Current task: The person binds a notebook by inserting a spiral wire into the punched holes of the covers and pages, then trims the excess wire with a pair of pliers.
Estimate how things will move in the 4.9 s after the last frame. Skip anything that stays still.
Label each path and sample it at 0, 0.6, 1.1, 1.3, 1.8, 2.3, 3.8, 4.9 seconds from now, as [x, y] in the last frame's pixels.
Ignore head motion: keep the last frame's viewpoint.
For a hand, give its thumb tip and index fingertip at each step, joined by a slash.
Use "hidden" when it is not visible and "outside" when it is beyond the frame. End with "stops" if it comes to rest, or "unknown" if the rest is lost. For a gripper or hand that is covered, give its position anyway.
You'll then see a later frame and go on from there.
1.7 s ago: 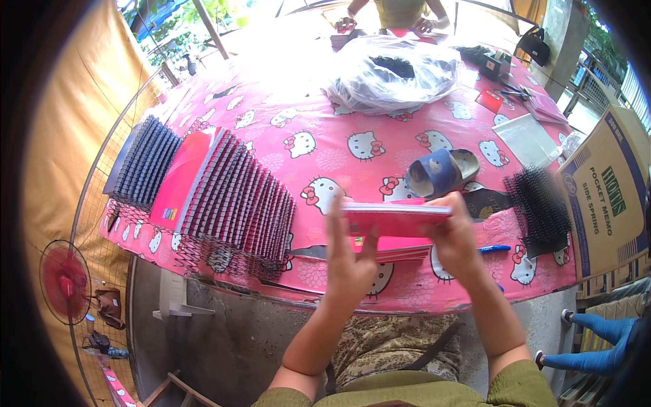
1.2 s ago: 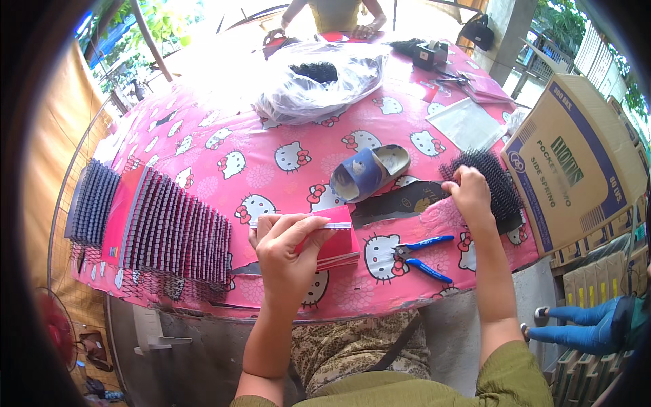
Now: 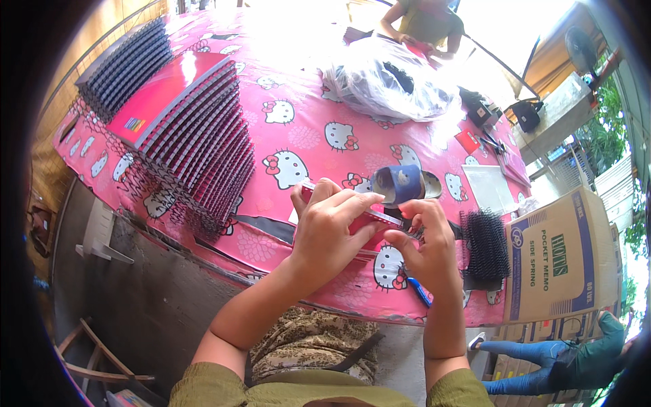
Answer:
pink pocket notebook: [362, 218] [360, 219] [366, 223] [365, 223] [367, 222] [368, 220] [361, 219] [377, 223]
blue slide sandal: [405, 185] [453, 185] [463, 200] [445, 193] [393, 191] [393, 191] [393, 191] [485, 205]
black spiral wire: [407, 221] [414, 234] [414, 229] [414, 229] [417, 223] [424, 231] [416, 229] [430, 241]
right hand: [397, 222]/[404, 215] [419, 198]/[429, 183] [416, 210]/[415, 191] [422, 217]/[418, 194] [417, 218]/[415, 205] [401, 239]/[415, 228] [392, 231]/[399, 218] [440, 202]/[440, 189]

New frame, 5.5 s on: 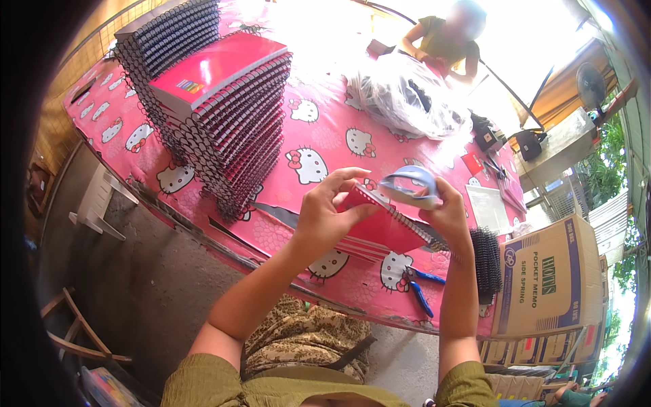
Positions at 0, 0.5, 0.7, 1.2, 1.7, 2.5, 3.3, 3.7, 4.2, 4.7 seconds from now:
pink pocket notebook: [381, 222] [380, 222] [381, 219] [366, 220] [365, 226] [379, 222] [229, 62] stops
blue slide sandal: [411, 187] [423, 186] [407, 179] [427, 208] stops
blue-handled pliers: [419, 284] [419, 284] [419, 284] [417, 290] [396, 285] [415, 294] stops
black spiral wire: [407, 221] [406, 218] [400, 208] [390, 232] [383, 240] hidden [252, 75] stops
left hand: [376, 210]/[371, 181] [358, 208]/[359, 180] [360, 207]/[363, 186] [378, 259]/[379, 249] [370, 268]/[373, 261] [408, 273]/[411, 258] [131, 76]/[162, 60] [287, 260]/[286, 239] [293, 252]/[296, 235] [293, 250]/[296, 236]
right hand: [416, 210]/[416, 188] [411, 205]/[410, 185] [420, 198]/[426, 185] [414, 304]/[431, 282] [385, 299]/[399, 278] [392, 247]/[393, 226] [287, 80]/[329, 36] [363, 353]/[366, 346] [344, 313]/[352, 311] [343, 316]/[351, 314]

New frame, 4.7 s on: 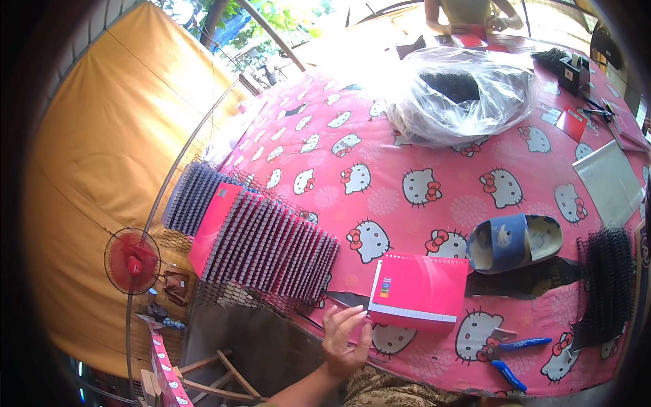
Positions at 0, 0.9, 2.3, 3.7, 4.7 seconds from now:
pink pocket notebook: [419, 287] [419, 287] [442, 290] [426, 310] [421, 296]
left hand: [367, 324]/[362, 314] [370, 322]/[365, 310] [361, 304]/[323, 268] [448, 294]/[449, 288] [433, 299]/[437, 292]
right hand: [475, 356]/[487, 350] [479, 358]/[492, 351] [478, 285]/[488, 270] [581, 254]/[592, 248] [472, 318]/[477, 305]

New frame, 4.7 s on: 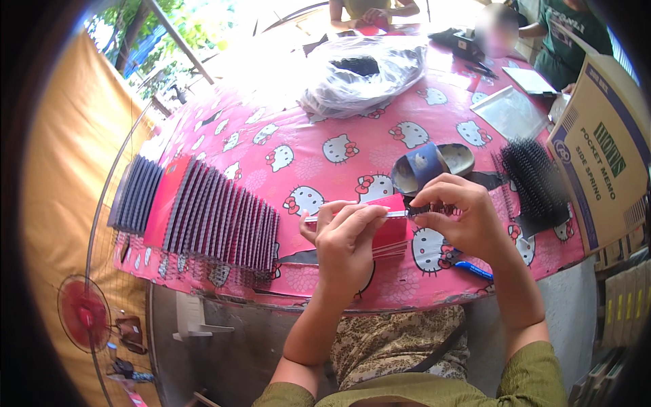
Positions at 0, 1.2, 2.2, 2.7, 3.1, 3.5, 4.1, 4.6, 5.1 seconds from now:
pink pocket notebook: [368, 220] [363, 226] [358, 227] [358, 224] [362, 228] [374, 221] [358, 234] [358, 241] [113, 206]
blue slide sandal: [431, 167] [431, 167] [453, 158] [385, 181] [373, 165] [417, 167] [418, 174] stops
blue-handled pliers: [466, 265] [466, 265] [466, 265] [466, 265] [466, 265] [466, 265] [437, 283] [405, 291] [460, 248]
black spiral wire: [432, 210] [397, 217] [429, 219] [395, 216] [374, 214] [384, 206] [379, 242] [381, 248] [91, 194]
left hand: [379, 219]/[381, 210] [379, 226]/[372, 212] [376, 227]/[347, 199] [349, 223]/[312, 196] [325, 228]/[309, 207] [340, 232]/[322, 216] [377, 274]/[367, 269] [376, 276]/[368, 276] [92, 238]/[102, 238]
right hand: [420, 218]/[419, 205] [401, 217]/[407, 211] [437, 194]/[407, 137] [411, 187]/[380, 151] [392, 191]/[355, 151] [453, 170]/[435, 136] [434, 295]/[439, 263] [406, 309]/[407, 288] [468, 251]/[472, 230]

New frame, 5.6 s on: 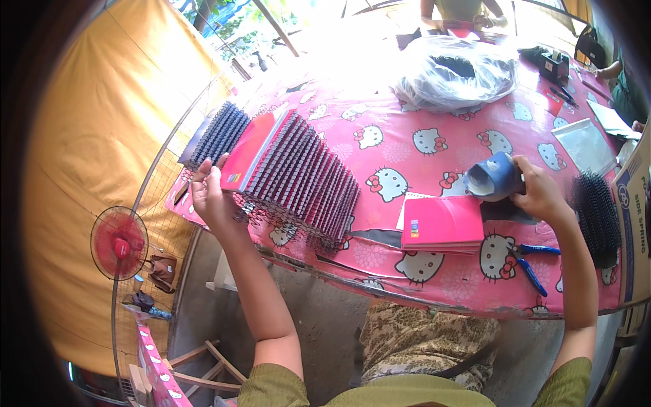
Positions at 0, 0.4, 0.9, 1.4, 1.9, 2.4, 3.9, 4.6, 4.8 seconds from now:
pink pocket notebook: [442, 221] [442, 221] [460, 196] [446, 221] [448, 224] [445, 218] [451, 223] stops
blue slide sandal: [496, 177] [517, 160] stops
black spiral wire: hidden hidden hidden hidden hidden [505, 206] [492, 215] [486, 218] [490, 221]
left hand: [210, 167]/[209, 162] [214, 155]/[211, 149] [398, 218]/[347, 177] [454, 221]/[453, 207] [453, 222]/[452, 211] [461, 218]/[455, 205] [461, 223]/[460, 206] [470, 226]/[469, 210] [465, 228]/[466, 207]
right hand: [522, 194]/[514, 163] [523, 172]/[537, 149] [481, 196]/[493, 185] [481, 221]/[490, 202] [552, 178]/[545, 165] [493, 211]/[494, 200] [484, 212]/[494, 203] [481, 220]/[492, 214] [504, 206]/[496, 206]

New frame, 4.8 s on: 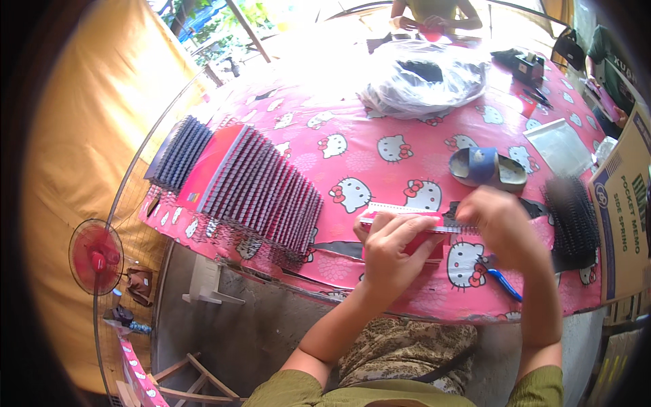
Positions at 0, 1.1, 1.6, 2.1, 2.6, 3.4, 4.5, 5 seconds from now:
pink pocket notebook: [415, 232] [415, 227] [416, 227] [390, 215] [410, 237] [412, 237] [212, 160] [212, 160]
blue slide sandal: [487, 169] [440, 187] [422, 178] [478, 172] stops
blue-handled pliers: [498, 277] [498, 277] [498, 277] [498, 277] [448, 294] [492, 273] stops
black spiral wire: [458, 230] [457, 228] [438, 213] [398, 205] [427, 247] [438, 246] [222, 166] [222, 166]
left hand: [432, 237]/[432, 217] [413, 223]/[386, 192] [381, 221]/[372, 197] [385, 239]/[365, 230] [419, 274]/[408, 273] [417, 275]/[409, 266] [181, 347]/[168, 308] [382, 238]/[363, 208]
right hand: [472, 214]/[464, 213] [465, 212]/[450, 187] [453, 192]/[441, 171] [500, 227]/[511, 186] [442, 306]/[452, 276] [439, 274]/[423, 237] [439, 211]/[458, 184] [446, 224]/[454, 214]

